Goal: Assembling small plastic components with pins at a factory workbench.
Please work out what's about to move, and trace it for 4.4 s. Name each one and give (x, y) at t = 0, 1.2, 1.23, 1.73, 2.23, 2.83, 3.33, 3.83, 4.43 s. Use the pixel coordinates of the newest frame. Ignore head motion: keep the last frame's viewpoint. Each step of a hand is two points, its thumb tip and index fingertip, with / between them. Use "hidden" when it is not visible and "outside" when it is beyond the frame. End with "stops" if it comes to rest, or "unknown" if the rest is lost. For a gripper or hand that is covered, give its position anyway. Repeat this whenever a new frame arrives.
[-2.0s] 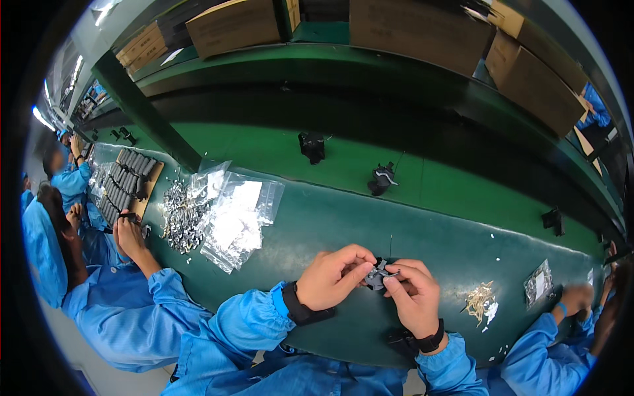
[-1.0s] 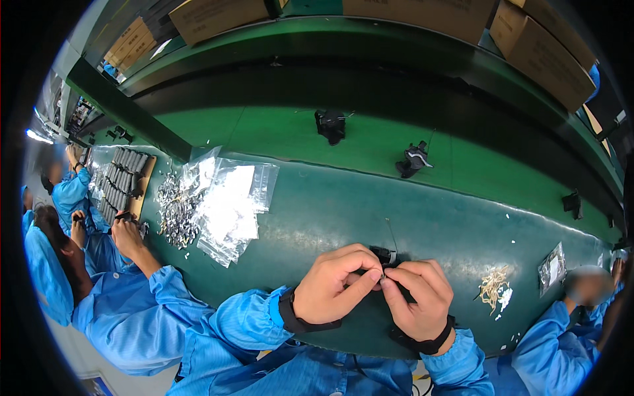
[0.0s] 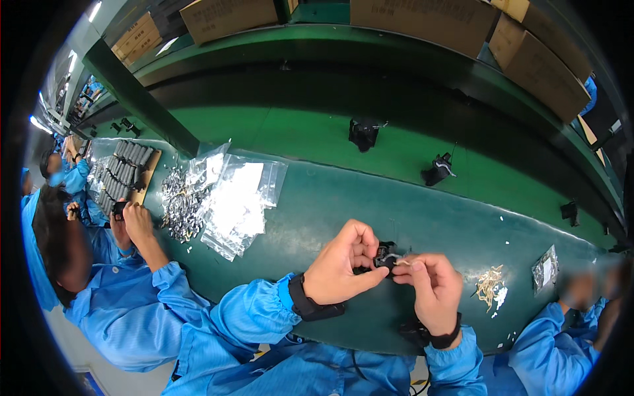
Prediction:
black plastic housing with wire: (385, 257) (394, 271) (392, 272) (392, 270) (394, 268) (395, 266) (390, 262) (385, 260) (397, 252)
tan adhesive backing strip: (403, 262) hidden hidden (465, 273) stops
left hand: (383, 270)/(373, 245) (378, 273)/(381, 261) (379, 275)/(382, 262) (381, 276)/(384, 264) (382, 281)/(385, 267) (386, 286)/(388, 267) (392, 296)/(390, 279) (390, 293)/(386, 281) (394, 253)/(394, 235)
right hand: (419, 266)/(415, 262) (443, 285)/(449, 273) (427, 288)/(433, 274) (397, 296)/(399, 285) (405, 297)/(402, 286) (404, 294)/(406, 284) (366, 335)/(383, 310) (369, 341)/(386, 313) (402, 275)/(416, 242)

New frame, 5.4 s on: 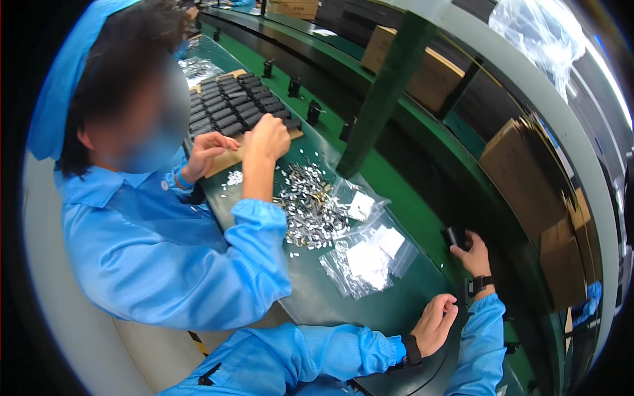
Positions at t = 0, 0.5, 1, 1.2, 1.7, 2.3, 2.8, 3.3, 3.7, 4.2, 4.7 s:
black plastic housing with wire: (458, 239) (465, 254) stops
left hand: (454, 309)/(452, 300) (455, 329)/(453, 333) (448, 339)/(446, 337) (444, 327)/(445, 324) (445, 310)/(444, 310) (444, 323)/(440, 325) (444, 323)/(440, 325) (444, 324)/(440, 325) (445, 323)/(441, 325) (447, 322)/(442, 325) (455, 285)/(456, 289)
right hand: (455, 246)/(467, 233) (442, 338)/(445, 322) (435, 390)/(440, 379) (459, 362)/(461, 351) (440, 327)/(439, 322) (433, 327)/(432, 324) (433, 327)/(431, 325) (433, 327)/(431, 325) (434, 327)/(432, 324) (438, 328)/(437, 324) (466, 277)/(463, 272)

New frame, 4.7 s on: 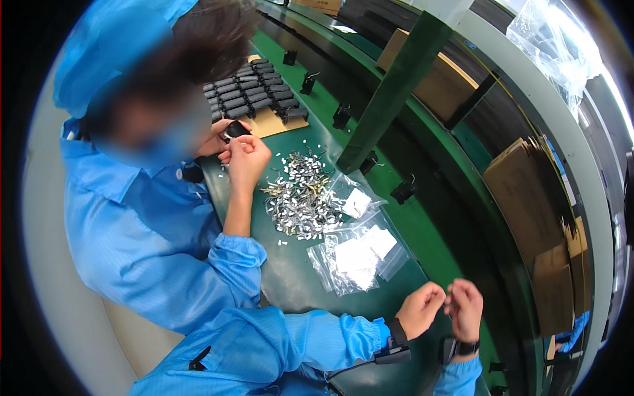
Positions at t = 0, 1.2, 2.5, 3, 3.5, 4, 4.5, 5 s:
black plastic housing with wire: (403, 191) (447, 291) hidden hidden hidden hidden hidden hidden
left hand: (442, 295)/(443, 299) (434, 286)/(431, 283) (440, 347)/(437, 339) (444, 343)/(438, 341) (435, 354)/(428, 354) (430, 365)/(423, 360) (436, 366)/(428, 361) (440, 357)/(432, 358)
right hand: (454, 288)/(452, 284) (428, 308)/(443, 291) (436, 354)/(444, 347) (437, 349)/(440, 344) (429, 357)/(434, 351) (426, 360)/(433, 355) (427, 365)/(431, 359) (427, 362)/(431, 353)

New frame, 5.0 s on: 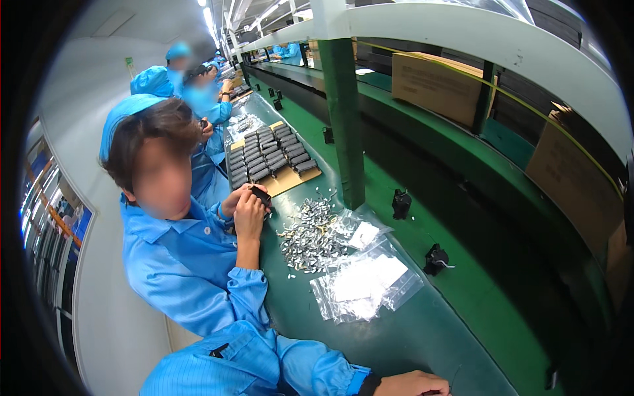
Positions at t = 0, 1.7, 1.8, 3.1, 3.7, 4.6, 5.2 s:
black plastic housing with wire: hidden (443, 390) (443, 390) hidden outside outside outside
tan adhesive backing strip: hidden (447, 395) (446, 395) hidden outside hidden hidden
left hand: outside (435, 385)/(439, 384) (435, 384)/(439, 384) outside/(453, 393) outside outside/(454, 393) outside/(452, 393)

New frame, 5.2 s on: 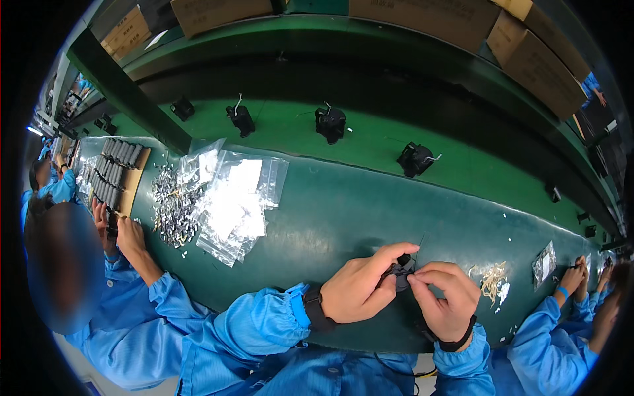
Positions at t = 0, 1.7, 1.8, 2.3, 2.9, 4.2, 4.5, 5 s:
black plastic housing with wire: (401, 272) (401, 269) (401, 269) (398, 265) (400, 270) (403, 261) stops
left hand: (388, 280)/(409, 242) (390, 280)/(407, 240) (390, 280)/(407, 240) (390, 281)/(406, 244) (390, 286)/(406, 245) (396, 283)/(420, 250) stops

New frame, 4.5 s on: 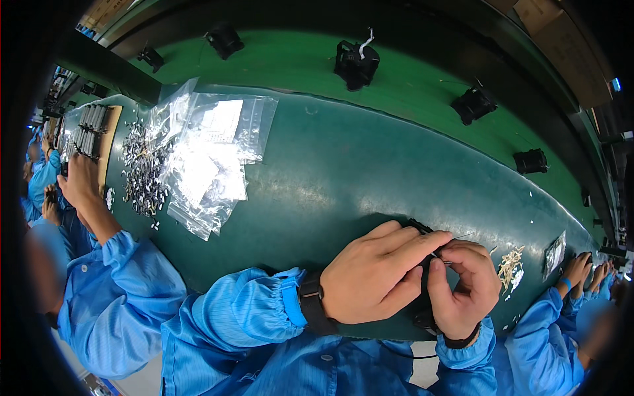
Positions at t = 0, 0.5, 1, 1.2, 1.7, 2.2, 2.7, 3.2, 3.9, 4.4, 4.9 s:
left hand: (415, 270)/(450, 230) (413, 271)/(451, 228) (416, 271)/(450, 223) (420, 263)/(437, 204) (422, 273)/(443, 219) (412, 269)/(438, 223) (421, 279)/(441, 226) (422, 283)/(444, 230) (420, 284)/(440, 228) (418, 282)/(436, 226) (420, 279)/(444, 227)
right hand: (434, 263)/(447, 253) (436, 259)/(448, 248) (436, 259)/(457, 241) (426, 292)/(444, 284) (392, 302)/(415, 290) (384, 301)/(412, 283) (447, 258)/(457, 242) (439, 259)/(451, 251) (446, 256)/(453, 246) (456, 253)/(465, 231) (416, 298)/(427, 293)

